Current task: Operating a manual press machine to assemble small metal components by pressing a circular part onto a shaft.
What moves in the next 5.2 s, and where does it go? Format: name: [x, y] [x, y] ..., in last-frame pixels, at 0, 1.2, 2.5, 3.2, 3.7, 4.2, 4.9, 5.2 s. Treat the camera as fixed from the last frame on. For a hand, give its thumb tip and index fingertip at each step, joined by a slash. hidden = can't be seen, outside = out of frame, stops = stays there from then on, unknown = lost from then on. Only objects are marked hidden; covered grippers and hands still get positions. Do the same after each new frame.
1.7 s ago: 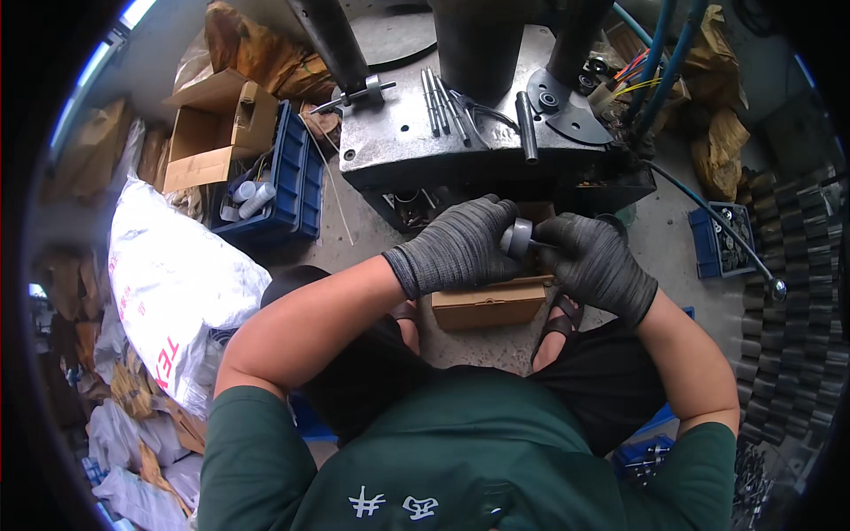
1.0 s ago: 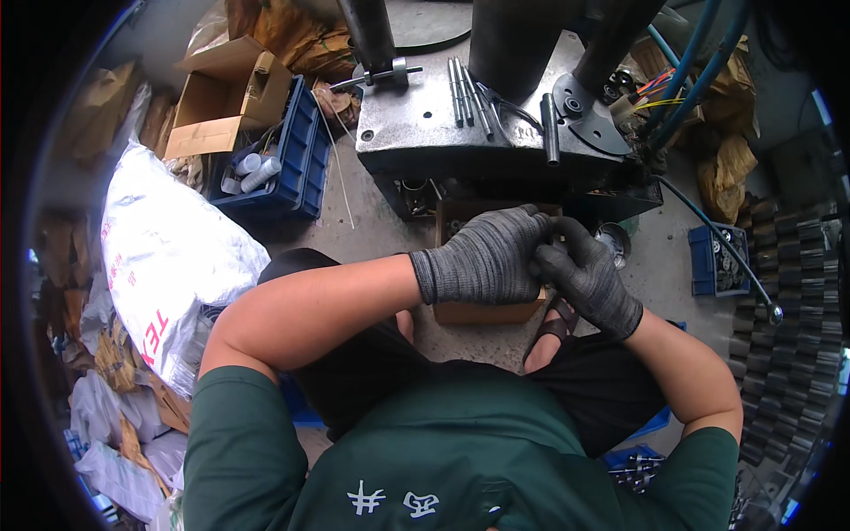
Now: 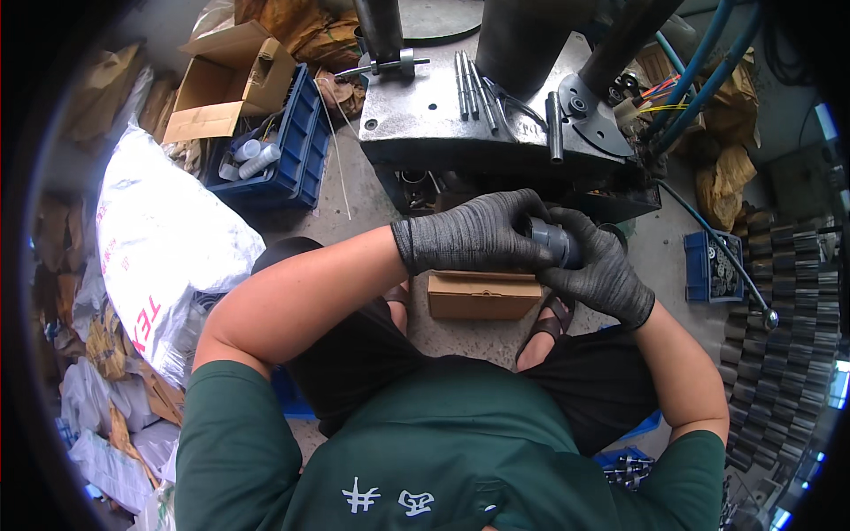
steel shaft: hidden [633, 256] hidden hidden [649, 263] [627, 269] [590, 222] [589, 191]
round metal rotor with holes: [539, 236] hidden [470, 161] stops
round metal rotor with holes: [555, 244] [548, 241] [556, 247] [541, 250] [535, 228] [535, 172] stops
round gray metal rotor: [571, 251] hidden hidden hidden hidden [606, 201] [594, 157] [652, 86]
left hand: [546, 259]/[540, 221] [550, 281]/[535, 241] [552, 240]/[545, 222] [548, 271]/[535, 228] [554, 231]/[532, 233] [534, 173]/[533, 182] [596, 253]/[601, 241] [600, 231]/[607, 226]
right hand: [545, 275]/[551, 215] [547, 262]/[567, 238] [535, 264]/[549, 228] [530, 265]/[539, 227] [568, 257]/[585, 237] [589, 212]/[593, 195] [595, 170]/[596, 144] [639, 92]/[650, 65]

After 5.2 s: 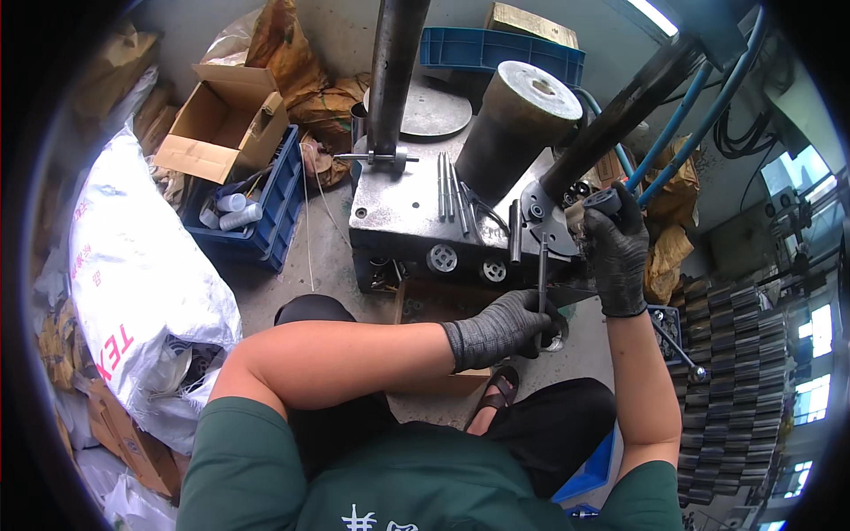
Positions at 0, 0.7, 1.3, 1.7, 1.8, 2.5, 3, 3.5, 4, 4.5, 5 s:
steel shaft: [542, 289] [513, 214] [458, 131] [501, 143] [501, 145] [494, 166] [504, 178] [551, 282] [558, 309] [550, 312] [555, 303]
round gray metal rotor: [603, 203] [553, 83] stops
left hand: [550, 322]/[554, 316] [531, 248]/[536, 245] [486, 165]/[495, 167] [511, 199]/[509, 206] [516, 201]/[509, 207] [511, 204]/[509, 213] [519, 224]/[522, 216] [551, 326]/[550, 308] [547, 355]/[541, 339] [541, 349]/[538, 329] [532, 348]/[536, 324]
right hand: [592, 211]/[604, 185] [544, 85]/[560, 76] [476, 328]/[472, 318] [468, 338]/[465, 328] [468, 328]/[466, 319] [458, 333]/[455, 323] [482, 343]/[473, 332] [573, 273]/[571, 254] [596, 276]/[593, 253] [583, 277]/[566, 265] [586, 276]/[564, 264]

